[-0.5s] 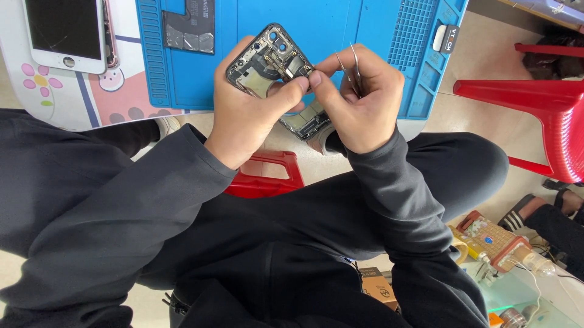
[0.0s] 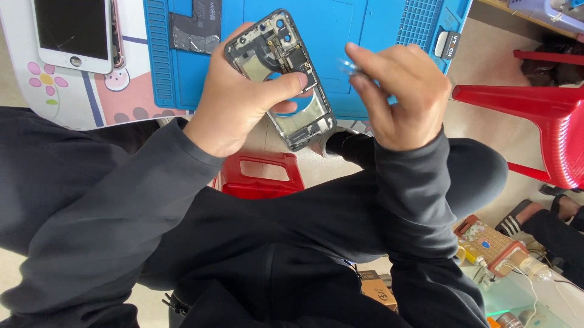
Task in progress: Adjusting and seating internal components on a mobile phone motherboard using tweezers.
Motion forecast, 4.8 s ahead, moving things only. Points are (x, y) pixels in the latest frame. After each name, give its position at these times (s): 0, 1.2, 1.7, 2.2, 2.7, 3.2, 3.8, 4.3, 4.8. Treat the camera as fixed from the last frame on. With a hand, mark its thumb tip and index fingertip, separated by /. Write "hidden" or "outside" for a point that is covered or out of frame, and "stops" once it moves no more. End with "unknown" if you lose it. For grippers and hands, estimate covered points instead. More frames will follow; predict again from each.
opened phone chassis with motherboard: (280, 79) (280, 95) (282, 95) (281, 102) (281, 110) (282, 107) (282, 96) (278, 95) (275, 89)
curved metal tweezers: (360, 75) (346, 95) (344, 96) (356, 98) (357, 102) (339, 101) (338, 95) (335, 96) (344, 91)
left hand: (303, 81)/(284, 39) (303, 98)/(295, 52) (303, 96)/(296, 62) (302, 98)/(293, 56) (303, 101)/(296, 67) (302, 91)/(294, 69) (304, 87)/(301, 57) (304, 90)/(295, 56) (299, 89)/(265, 34)
right hand: (354, 67)/(352, 50) (332, 90)/(338, 89) (336, 90)/(341, 89) (339, 92)/(335, 94) (336, 94)/(332, 97) (334, 94)/(338, 97) (330, 89)/(336, 87) (327, 91)/(334, 90) (338, 88)/(341, 86)

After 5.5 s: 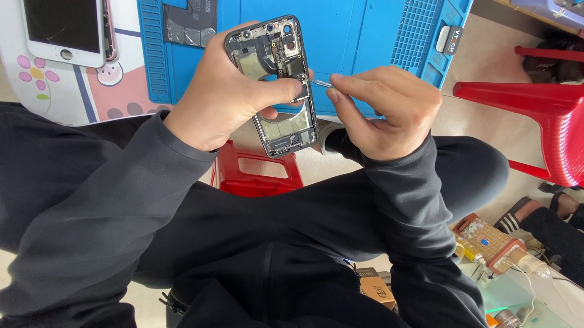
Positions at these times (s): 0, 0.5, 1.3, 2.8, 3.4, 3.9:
opened phone chassis with motherboard: (273, 86) (273, 85) (273, 77) (286, 88) stops
curved metal tweezers: (336, 87) (334, 88) (327, 90) (360, 83) (354, 88) (352, 85)
left hand: (298, 89)/(275, 28) (303, 86)/(284, 38) (309, 78)/(295, 53) (321, 99)/(308, 64) (319, 93)/(304, 67) (314, 94)/(300, 64)
right hand: (332, 84)/(335, 82) (332, 84)/(333, 83) (325, 87)/(333, 86) (327, 85)/(321, 88) (326, 85)/(324, 95) (326, 90)/(320, 97)

